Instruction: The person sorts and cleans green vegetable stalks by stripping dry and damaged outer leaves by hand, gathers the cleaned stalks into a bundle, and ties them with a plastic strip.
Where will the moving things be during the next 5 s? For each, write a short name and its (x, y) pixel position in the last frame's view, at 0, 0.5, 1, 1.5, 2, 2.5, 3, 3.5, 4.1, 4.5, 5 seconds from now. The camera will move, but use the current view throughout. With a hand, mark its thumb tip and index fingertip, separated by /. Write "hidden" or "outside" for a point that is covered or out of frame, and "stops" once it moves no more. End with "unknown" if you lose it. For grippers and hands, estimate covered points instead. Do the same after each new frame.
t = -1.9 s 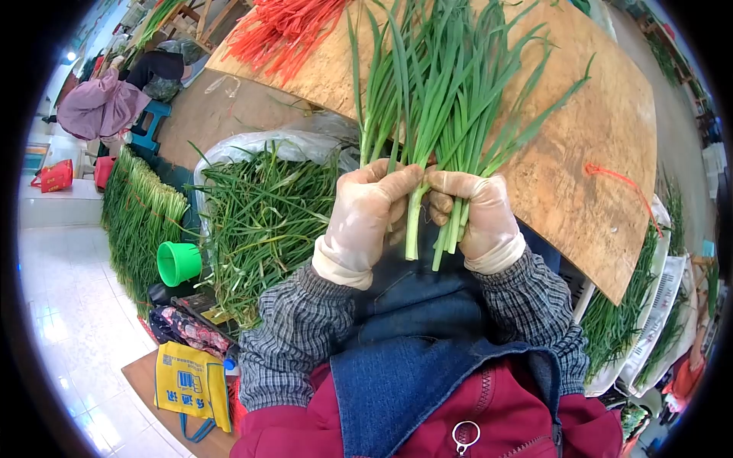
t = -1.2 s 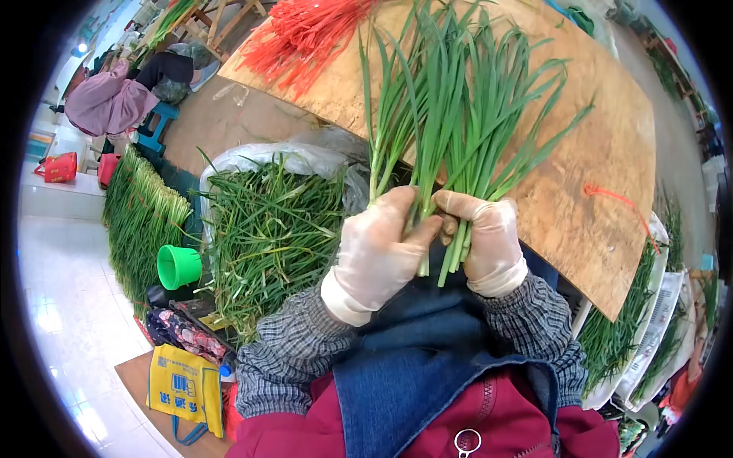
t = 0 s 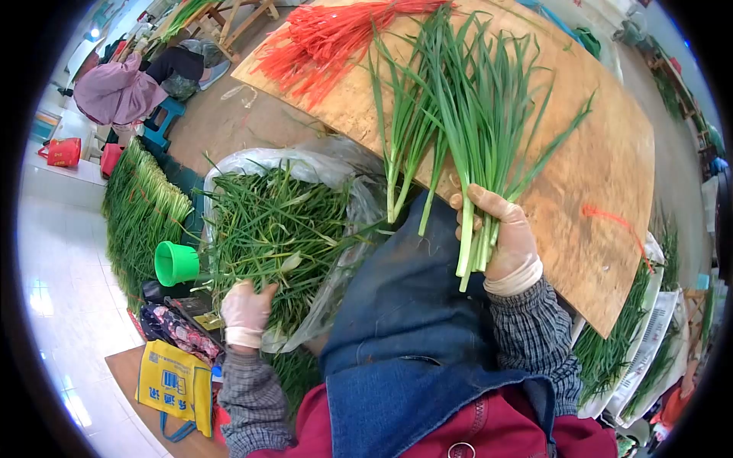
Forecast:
small bunch of green stalks: (487, 143) (488, 140) (473, 144) (480, 147) (497, 150) (508, 145) (492, 143) (446, 126) (405, 182) (498, 114) (583, 74)
left hand: (270, 283)/(256, 288) (400, 191)/(385, 180) (426, 219)/(417, 208) (433, 211)/(430, 212) (363, 226)/(366, 234) (395, 211)/(398, 212) (451, 240)/(454, 211) (422, 178)/(419, 159) (413, 240)/(419, 225) (492, 205)/(474, 130) (577, 147)/(566, 80)
right hand: (475, 189)/(462, 184) (477, 190)/(464, 185) (441, 190)/(441, 188) (455, 196)/(454, 195) (469, 196)/(467, 195) (495, 194)/(487, 198) (463, 201)/(459, 189) (391, 238)/(390, 219) (446, 232)/(426, 228) (511, 134)/(484, 118) (585, 100)/(589, 73)

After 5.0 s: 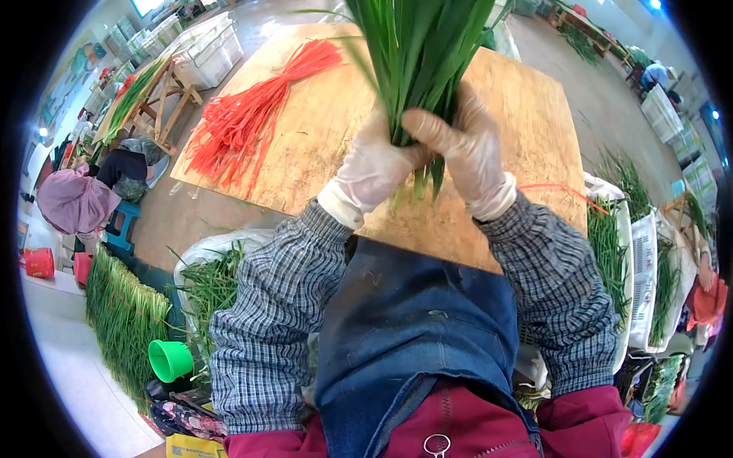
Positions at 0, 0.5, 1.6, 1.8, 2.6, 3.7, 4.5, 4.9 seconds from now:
small bunch of green stalks: (419, 86) (465, 101) (608, 170) (574, 157) (541, 158) (536, 147) stops
large bunch of green stalks: hidden hidden hidden hidden hidden hidden (606, 266) (596, 237)
single red plastic strip: (561, 188) (561, 188) (544, 177) (533, 168) (522, 166) (557, 176) stops
left hand: (438, 151)/(415, 96) (454, 167)/(450, 102) (500, 165)/(497, 157) (491, 158)/(489, 150) (493, 159)/(489, 146) (494, 136)/(498, 135) (551, 324)/(562, 322) (513, 300)/(519, 293)
right hand: (402, 116)/(422, 83) (443, 101)/(439, 100) (604, 150)/(598, 151) (569, 136)/(567, 141) (546, 143)/(556, 150) (579, 185)/(578, 179) (613, 329)/(613, 325) (579, 208)/(585, 209)

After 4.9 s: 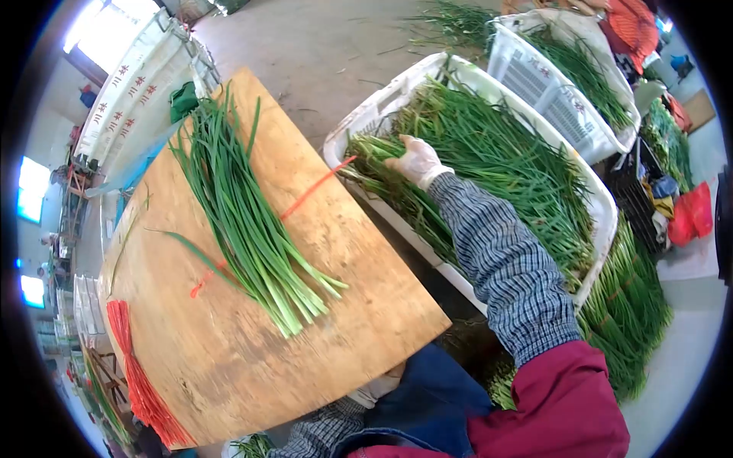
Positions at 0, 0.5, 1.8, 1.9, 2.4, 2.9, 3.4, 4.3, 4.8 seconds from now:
large bunch of green stalks: (424, 197) (388, 187) (390, 187) (389, 190) (408, 173) outside hidden outside outside
left hand: (396, 353)/(397, 340) (382, 333)/(380, 319) (379, 328)/(376, 314) (380, 329)/(376, 314) (384, 333)/(380, 318) (431, 392)/(433, 378) unknown
right hand: (386, 162)/(401, 143) (354, 156)/(373, 136) (360, 168)/(357, 155) (352, 173)/(352, 161) (401, 127)/(393, 105) (645, 140)/(623, 76) unknown

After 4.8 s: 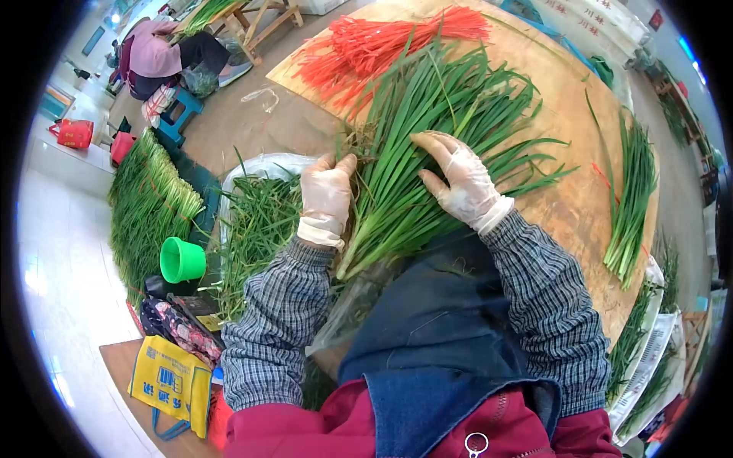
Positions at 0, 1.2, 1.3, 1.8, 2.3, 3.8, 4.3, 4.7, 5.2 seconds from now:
large bunch of green stalks: (415, 155) (414, 168) (411, 168) (410, 169) (409, 167) (426, 163) (460, 180) (492, 196) (498, 194)
left hand: (352, 157)/(354, 155) (287, 248)/(269, 225) (322, 203)/(310, 192) (296, 202)/(309, 211) (344, 226)/(341, 205) (417, 249)/(421, 228) (431, 272)/(436, 244) (449, 237)/(419, 227) (529, 74)/(536, 72)
right hand: (424, 175)/(418, 136) (411, 158)/(398, 135) (410, 159)/(399, 134) (411, 158)/(400, 134) (409, 159)/(398, 134) (470, 155)/(481, 114) (469, 235)/(456, 220) (486, 238)/(474, 223) (488, 238)/(478, 225)

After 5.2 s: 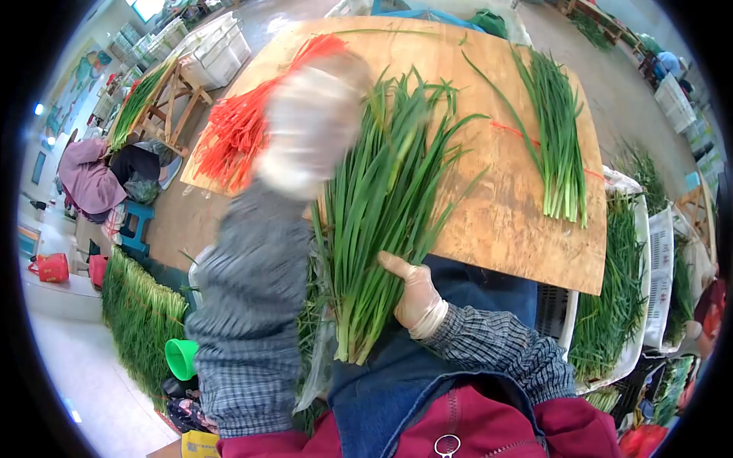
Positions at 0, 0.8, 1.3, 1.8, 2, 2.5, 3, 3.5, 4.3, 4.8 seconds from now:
large bunch of green stalks: (378, 212) (389, 199) (371, 211) (379, 210) (385, 204) (369, 14) outside outside (238, 58) (303, 16)
left hand: (337, 94)/(342, 88) (389, 190)/(382, 186) (148, 267)/(146, 268) (366, 252)/(370, 243) (385, 265)/(376, 221) (363, 18)/outside outside (161, 107)/(179, 73) (309, 201)/(313, 191) (260, 175)/(267, 166)
right hand: (382, 256)/(373, 247) (384, 255)/(376, 248) (386, 253)/(377, 250) (391, 240)/(379, 232) (384, 220)/(373, 204) outside outside unknown

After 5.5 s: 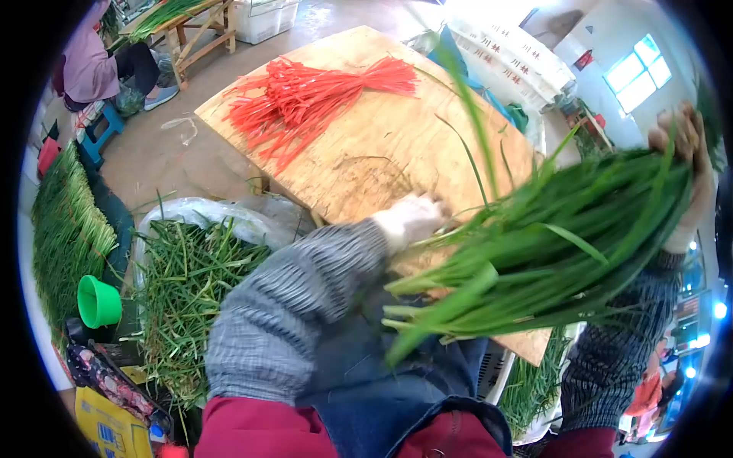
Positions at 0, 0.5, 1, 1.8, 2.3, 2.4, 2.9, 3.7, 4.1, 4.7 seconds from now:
large bunch of green stalks: (555, 235) (374, 213) (404, 226) (392, 198) stops
left hand: (436, 242)/(451, 221) (185, 328)/(183, 322) (288, 246)/(273, 232) (273, 250)/(273, 222) (400, 293)/(382, 288) (394, 277)/(390, 281) (396, 277)/(398, 284) (391, 273)/(394, 280) (401, 282)/(400, 289) (408, 283)/(405, 288)
right hand: (688, 113)/(674, 94) (501, 81)/(486, 79) (501, 138)/(498, 139) (540, 95)/(530, 97) (407, 278)/(401, 287) (402, 267)/(395, 279) (416, 281)/(406, 281) (436, 299)/(432, 313) (411, 277)/(405, 289) (413, 274)/(409, 279)

